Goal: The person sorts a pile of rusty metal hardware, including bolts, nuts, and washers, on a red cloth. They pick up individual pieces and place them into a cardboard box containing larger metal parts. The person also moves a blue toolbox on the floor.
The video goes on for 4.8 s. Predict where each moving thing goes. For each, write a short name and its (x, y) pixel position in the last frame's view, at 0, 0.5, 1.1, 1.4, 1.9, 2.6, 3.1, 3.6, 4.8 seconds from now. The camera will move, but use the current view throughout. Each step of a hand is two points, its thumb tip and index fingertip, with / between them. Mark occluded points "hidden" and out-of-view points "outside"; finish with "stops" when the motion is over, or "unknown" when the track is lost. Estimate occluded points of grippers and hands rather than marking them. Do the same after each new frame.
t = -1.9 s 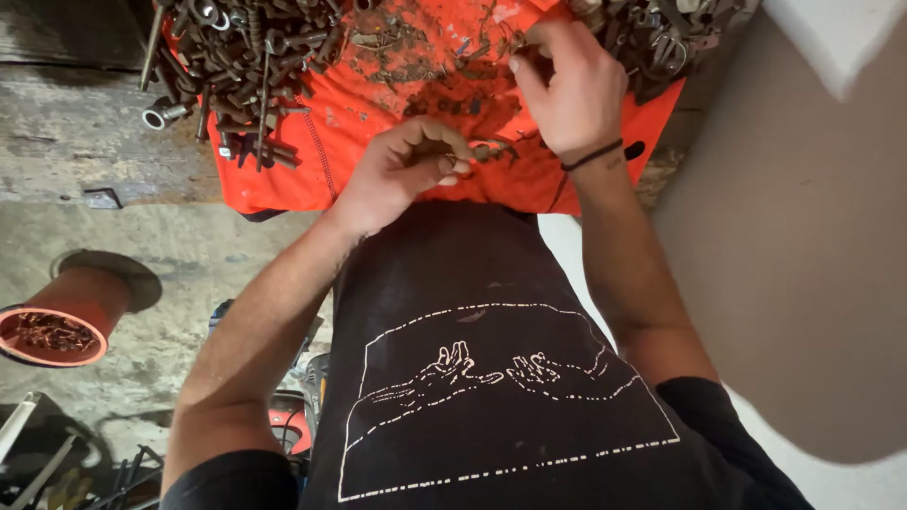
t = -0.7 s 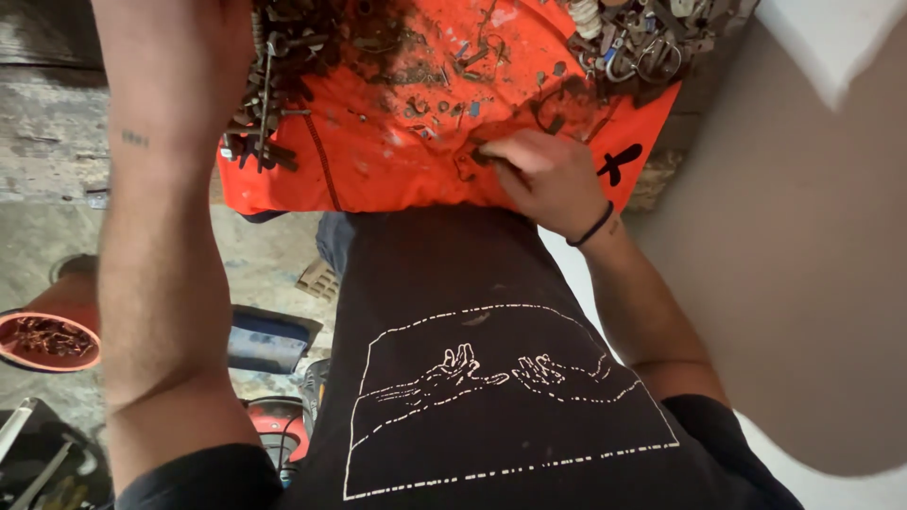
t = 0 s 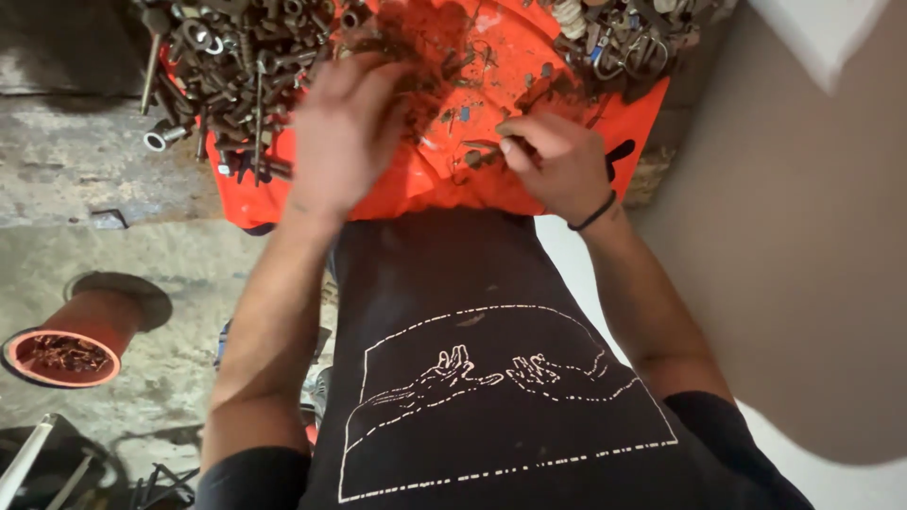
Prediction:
left hand: (395, 102)/(396, 66) (461, 157)/(481, 108) (349, 211)/(354, 178) (352, 161)/(349, 122) (389, 138)/(378, 111) (374, 134)/(372, 104) (375, 150)/(370, 123) (394, 127)/(389, 99) (352, 182)/(339, 166)
right hand: (505, 141)/(504, 128) (519, 162)/(521, 150) (485, 140)/(484, 130) (471, 155)/(466, 150) (507, 167)/(508, 159) (491, 171)/(492, 162) (466, 119)/(474, 115) unknown

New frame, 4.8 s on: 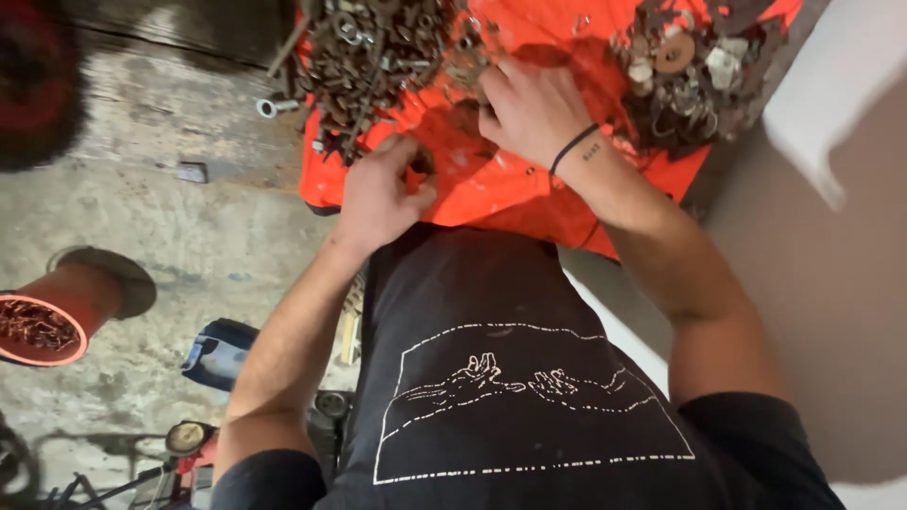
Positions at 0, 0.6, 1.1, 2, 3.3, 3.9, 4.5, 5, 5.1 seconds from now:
left hand: (430, 181)/(422, 165) (378, 85)/(366, 75) (492, 145)/(490, 125) (506, 70)/(511, 46) (615, 59)/(619, 38) (603, 76)/(599, 59) (575, 48)/(579, 27) (579, 24)/(593, 6) (576, 19)/(589, 1)
right hand: (482, 109)/(493, 91) (510, 89)/(508, 77) (578, 220)/(584, 209) (623, 218)/(629, 212) (621, 214)/(629, 206) stops

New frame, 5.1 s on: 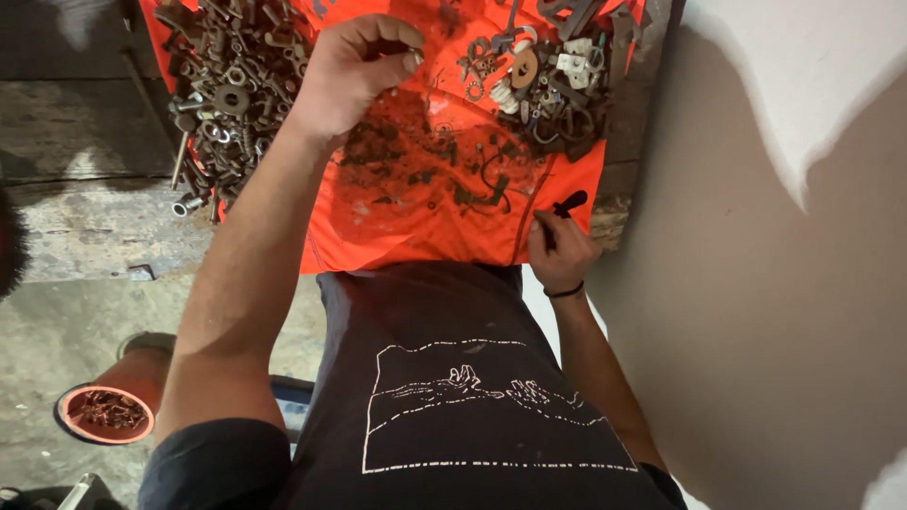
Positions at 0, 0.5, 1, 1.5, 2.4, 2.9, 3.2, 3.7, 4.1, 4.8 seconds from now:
small rusty nut: hidden hidden hidden hidden hidden hidden hidden (352, 208) (369, 217) hidden
left hand: (413, 63)/(418, 45) (464, 106)/(473, 90) (490, 120)/(483, 114) (419, 108)/(412, 96) (396, 173)/(399, 152) (469, 171)/(474, 160) (331, 139)/(331, 108) (327, 205)/(315, 197) (359, 226)/(354, 214) (348, 205)/(342, 182)

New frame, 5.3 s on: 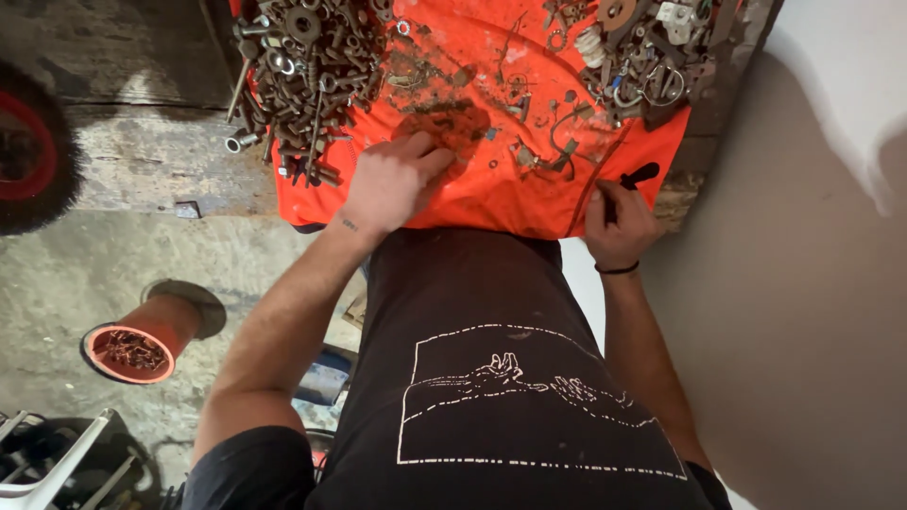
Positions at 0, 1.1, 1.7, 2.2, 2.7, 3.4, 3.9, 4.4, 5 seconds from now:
left hand: (445, 172)/(445, 157) (448, 88)/(462, 58) (564, 78)/(576, 51) (567, 89)/(575, 72) (307, 57)/(320, 40) (324, 151)/(321, 135) (364, 191)/(369, 175) (379, 169)/(382, 154) (383, 201)/(385, 183)
right hand: (600, 189)/(604, 182) (597, 191)/(601, 185) (598, 191)/(601, 185) (596, 192)/(601, 187) (577, 196)/(581, 188) (496, 95)/(501, 88) outside outside outside

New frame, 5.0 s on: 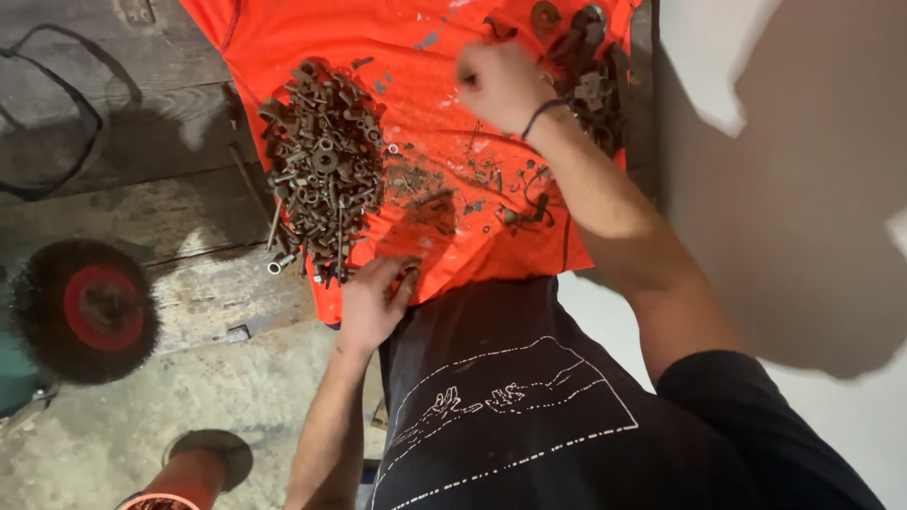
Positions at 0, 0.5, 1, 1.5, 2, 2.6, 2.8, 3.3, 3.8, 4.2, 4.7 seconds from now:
short piece of wire: hidden hidden hidden (507, 271) (427, 425) (363, 482) (378, 479) (417, 409) (440, 372) (436, 387) (380, 458)
left hand: (415, 275)/(413, 260) (428, 288)/(430, 274) (481, 173)/(487, 161) (461, 279)/(462, 269) (423, 447)/(414, 439) (358, 469)/(366, 478) (370, 477)/(369, 475) (402, 405)/(410, 412) (435, 386)/(439, 401) (438, 400)/(433, 396) (378, 465)/(383, 463)
right hand: (462, 75)/(464, 71) (560, 135)/(558, 126) (570, 257)/(572, 249) (508, 276)/(501, 267) (441, 417)/(434, 406) (380, 501)/(368, 504) (391, 500)/(383, 468) (441, 423)/(430, 413) (470, 389)/(466, 384) (450, 388)/(450, 386) (388, 465)/(384, 463)

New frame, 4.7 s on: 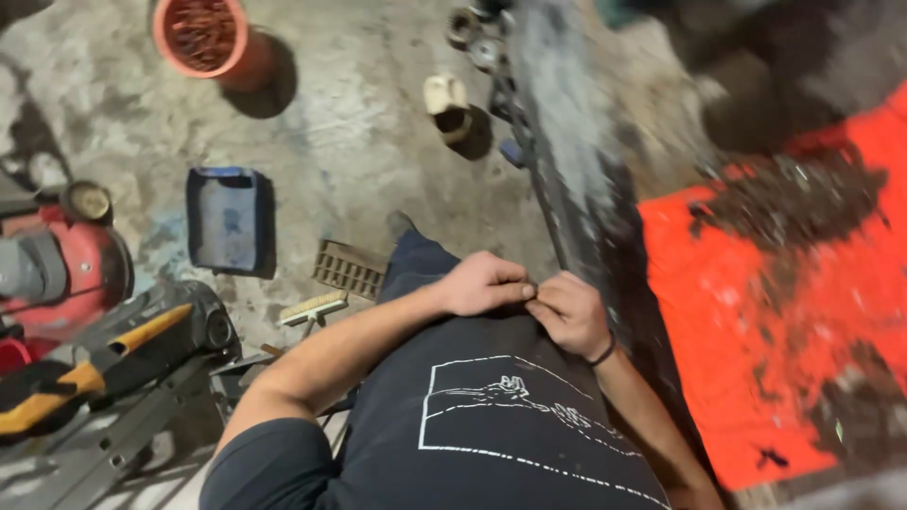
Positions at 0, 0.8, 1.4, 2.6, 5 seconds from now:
left hand: (526, 291)/(515, 294) (189, 55)/(193, 57) (342, 193)/(348, 193) (312, 205)/(317, 211) outside
right hand: (529, 301)/(529, 296) (434, 223)/(445, 209) (439, 166)/(448, 159) (384, 61)/(389, 60) outside

